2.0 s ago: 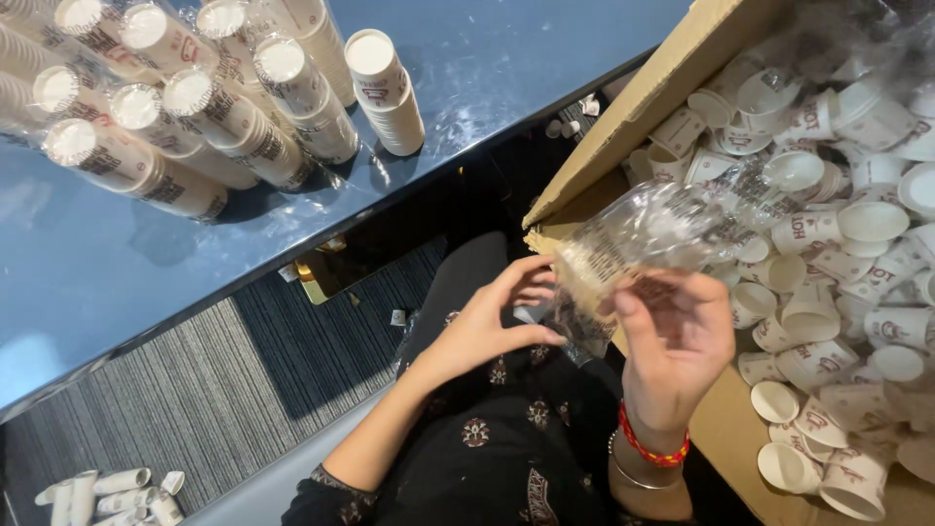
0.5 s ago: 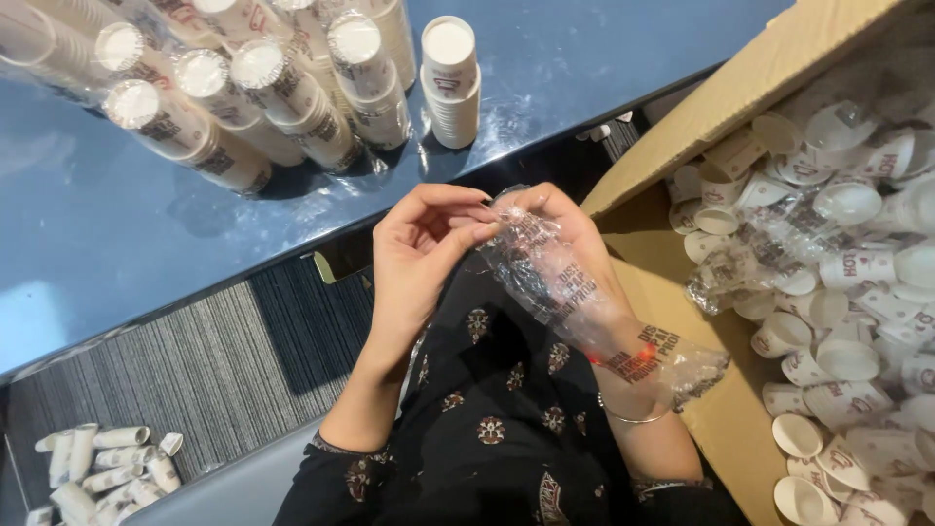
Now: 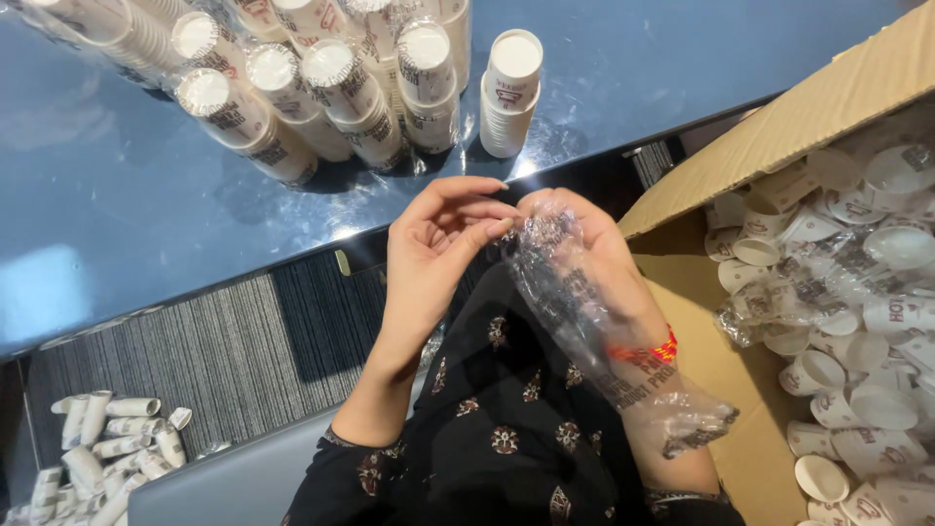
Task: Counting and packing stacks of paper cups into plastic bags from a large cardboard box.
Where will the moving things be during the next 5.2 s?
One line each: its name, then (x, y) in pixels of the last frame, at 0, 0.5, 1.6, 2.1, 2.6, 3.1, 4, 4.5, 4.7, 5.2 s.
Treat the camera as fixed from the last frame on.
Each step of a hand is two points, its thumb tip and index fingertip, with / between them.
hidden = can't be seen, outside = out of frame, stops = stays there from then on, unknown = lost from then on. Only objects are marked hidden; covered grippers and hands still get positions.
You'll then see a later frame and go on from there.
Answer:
clear printed plastic bag: (596, 329) (616, 162) (515, 42) (520, 60) (575, 344) (644, 400) (626, 381) (631, 394) (606, 349) (633, 382)
tall stack of paper cups: (510, 94) (510, 94) (508, 84) (512, 89) (594, 322) (671, 396) (640, 381) (630, 378) (613, 346) (633, 379)
left hand: (496, 222)/(492, 189) (497, 82)/(497, 46) (465, 125)/(467, 72) (474, 139)/(473, 101) (603, 253)/(615, 236) (668, 460)/(702, 390) (616, 456)/(670, 340) (553, 411)/(594, 275) (584, 428)/(622, 299) (645, 402)/(664, 347)
right hand: (534, 231)/(528, 224) (567, 28)/(567, 41) (530, 71)/(532, 83) (534, 110)/(531, 92) (672, 263)/(677, 262) (704, 421)/(720, 427) (652, 433)/(652, 429) (638, 421)/(641, 427) (630, 394)/(636, 389) (598, 429)/(633, 392)

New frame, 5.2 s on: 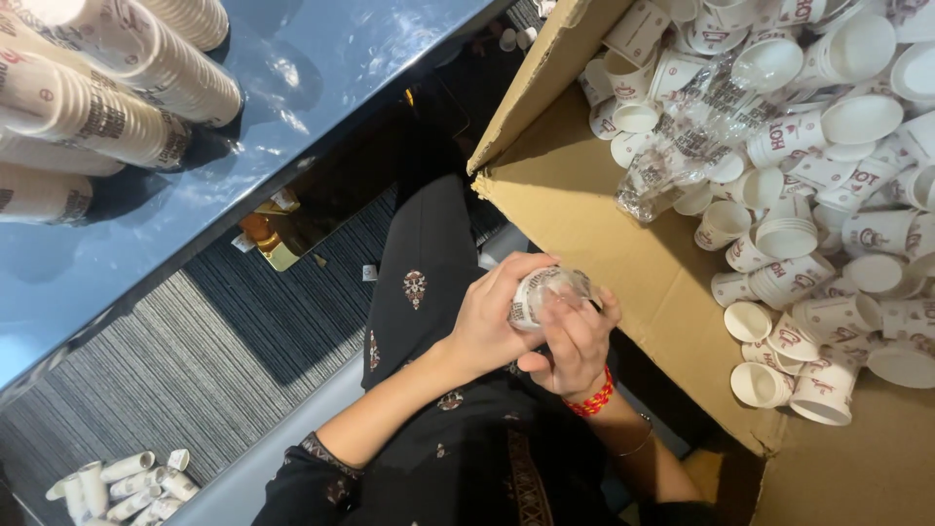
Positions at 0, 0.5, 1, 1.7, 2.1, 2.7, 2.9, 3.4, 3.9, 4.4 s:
clear printed plastic bag: (549, 300) (554, 311) (471, 263) (501, 228) (109, 310) outside outside outside outside hidden
tall stack of paper cups: (544, 300) (553, 309) (480, 264) (513, 233) (119, 301) outside outside outside outside hidden
left hand: (561, 318)/(553, 258) (577, 316)/(568, 268) (573, 311)/(618, 253) (551, 251)/(546, 228) (197, 261)/(143, 276) (45, 230)/outside (53, 221)/outside outside outside outside
right hand: (525, 363)/(546, 313) (554, 351)/(596, 349) (546, 323)/(548, 303) (537, 317)/(545, 282) (505, 317)/(510, 294) (541, 307)/(558, 274) (546, 306)/(563, 273) (557, 304)/(577, 272) (558, 305)/(580, 273) (573, 312)/(601, 282)

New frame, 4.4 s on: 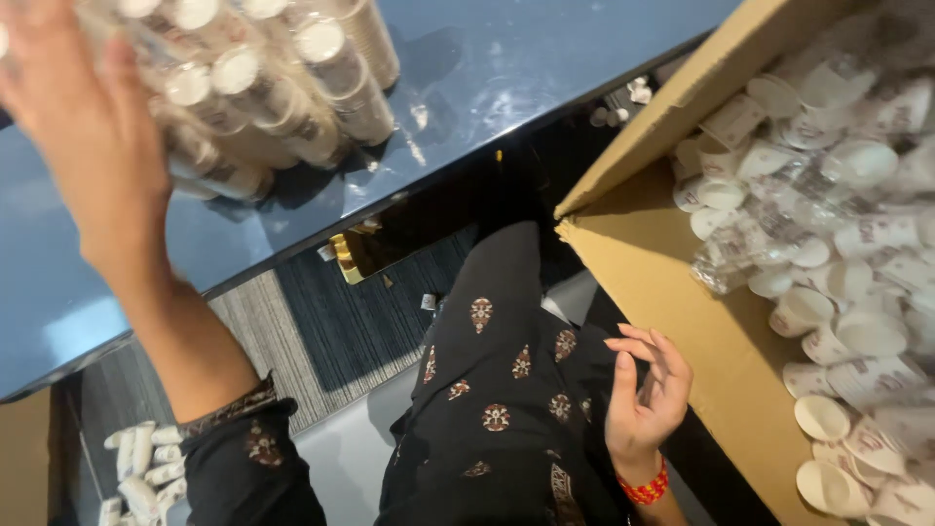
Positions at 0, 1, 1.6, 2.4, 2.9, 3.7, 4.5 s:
stack of small paper cups: hidden hidden hidden (774, 303) (735, 283) (705, 287) (686, 285)
white printed paper cup: hidden hidden hidden (767, 344) (838, 361) hidden hidden
left hand: (116, 57)/outside (668, 363)/(682, 360) (702, 392)/(710, 390) (749, 350)/(754, 301) (741, 298)/(729, 235) (717, 297)/(697, 270) (692, 269)/(697, 263)
right hand: (623, 356)/(656, 332) (915, 512)/outside (790, 377)/(881, 390) (742, 366)/(798, 349) (805, 381)/(881, 380) (721, 347)/(739, 330) (715, 350)/(731, 344)

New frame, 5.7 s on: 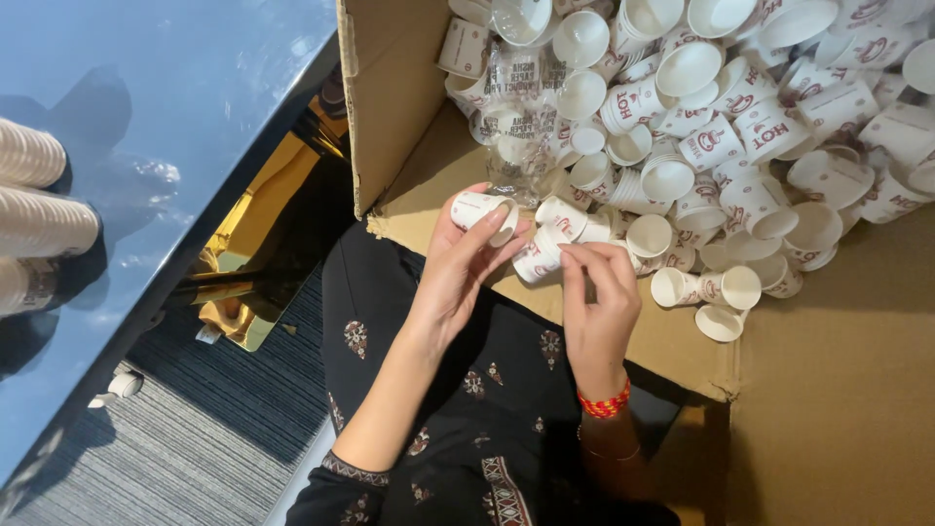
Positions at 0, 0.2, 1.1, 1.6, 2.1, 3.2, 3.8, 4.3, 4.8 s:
stack of small paper cups: (484, 216) (485, 217) (482, 219) (490, 223) (493, 220) (458, 206) (517, 234) (477, 215) (490, 220)
small white paper cup: (539, 259) (571, 232) hidden hidden hidden hidden hidden hidden hidden
small white paper cup: hidden hidden (549, 217) (549, 217) (549, 217) (549, 217) (549, 217) (546, 214) (532, 238)
left hand: (493, 214)/(487, 185) (494, 216)/(488, 187) (491, 215)/(487, 191) (508, 228)/(495, 190) (512, 227)/(492, 187) (473, 208)/(451, 172) (541, 267)/(513, 190) (502, 231)/(473, 180) (498, 222)/(478, 186)
right hand: (568, 256)/(568, 248) (578, 251)/(580, 242) (625, 241)/(651, 239) (530, 259)/(531, 245) (599, 226)/(599, 219) (550, 259)/(575, 239) (561, 252)/(565, 235) (554, 229)/(576, 200) (532, 270)/(534, 261)

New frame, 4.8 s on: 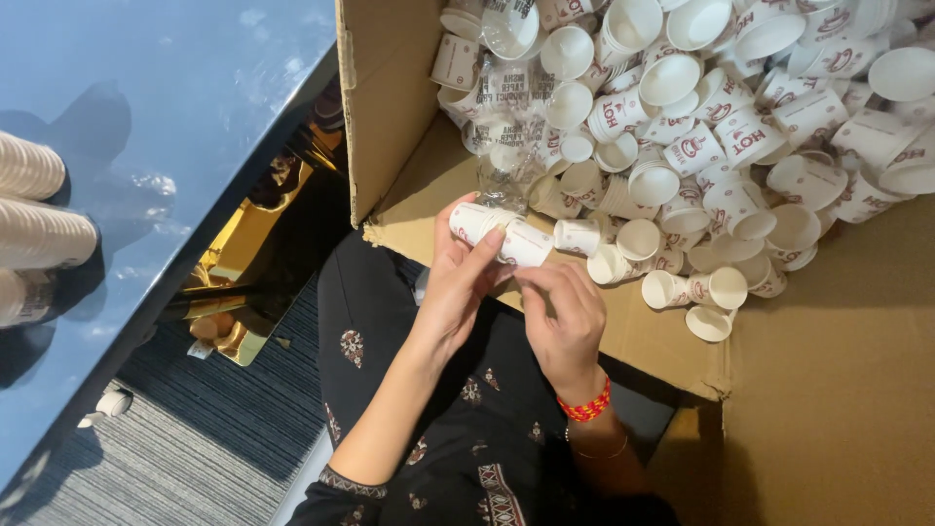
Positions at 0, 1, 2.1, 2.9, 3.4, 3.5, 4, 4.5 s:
stack of small paper cups: (485, 229) (485, 228) (467, 228) (482, 234) (462, 227) stops
small white paper cup: (577, 235) (575, 256) hidden hidden hidden hidden hidden hidden
small white paper cup: hidden hidden (549, 220) (514, 241) hidden hidden hidden hidden
left hand: (492, 231)/(472, 196) (513, 251)/(472, 188) (484, 235)/(447, 190) (484, 239)/(468, 203) (470, 229)/(441, 193) stops
right hand: (527, 277)/(529, 268) (614, 262)/(618, 259) (559, 232)/(563, 225) (509, 271)/(515, 260) (554, 234)/(558, 229) (559, 238)/(565, 230) (578, 237)/(580, 236) (593, 242)/(603, 241)

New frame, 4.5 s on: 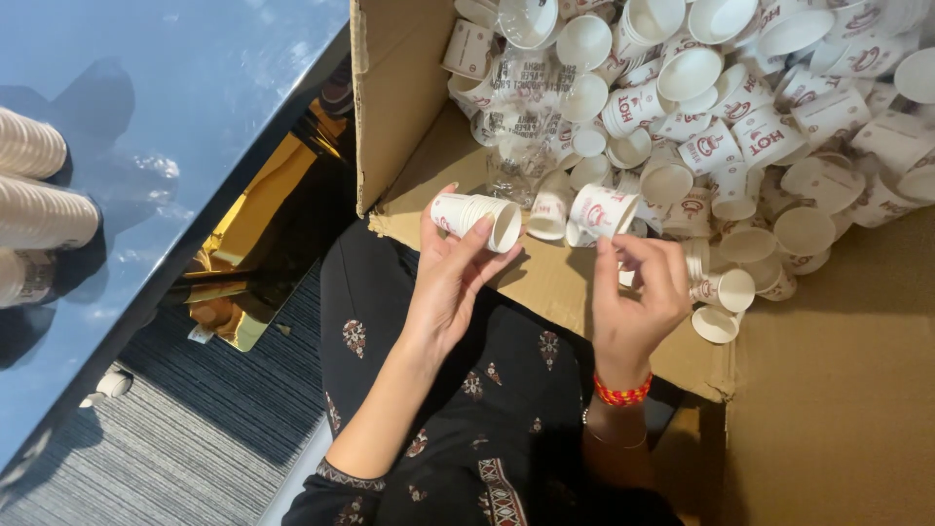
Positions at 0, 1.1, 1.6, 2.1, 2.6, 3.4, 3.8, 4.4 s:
stack of small paper cups: (475, 221) (515, 237) (503, 238) (507, 235) (484, 217) (502, 230) (503, 231) (512, 237)
small white paper cup: hidden (590, 230) (589, 230) (566, 226) (543, 248) hidden hidden hidden
small white paper cup: hidden hidden hidden (671, 260) (671, 260) (664, 256) (607, 246) (550, 264)
left hand: (484, 223)/(455, 186) (536, 275)/(489, 187) (530, 266)/(484, 198) (528, 271)/(487, 186) (527, 255)/(444, 173) (536, 264)/(471, 184) (538, 265)/(473, 185) (526, 258)/(488, 193)
right hand: (606, 241)/(617, 240) (571, 253)/(575, 239) (596, 237)/(613, 220) (569, 239)/(596, 218) (548, 280)/(572, 273) (681, 268)/(679, 268) (628, 267)/(624, 255) (544, 289)/(544, 278)

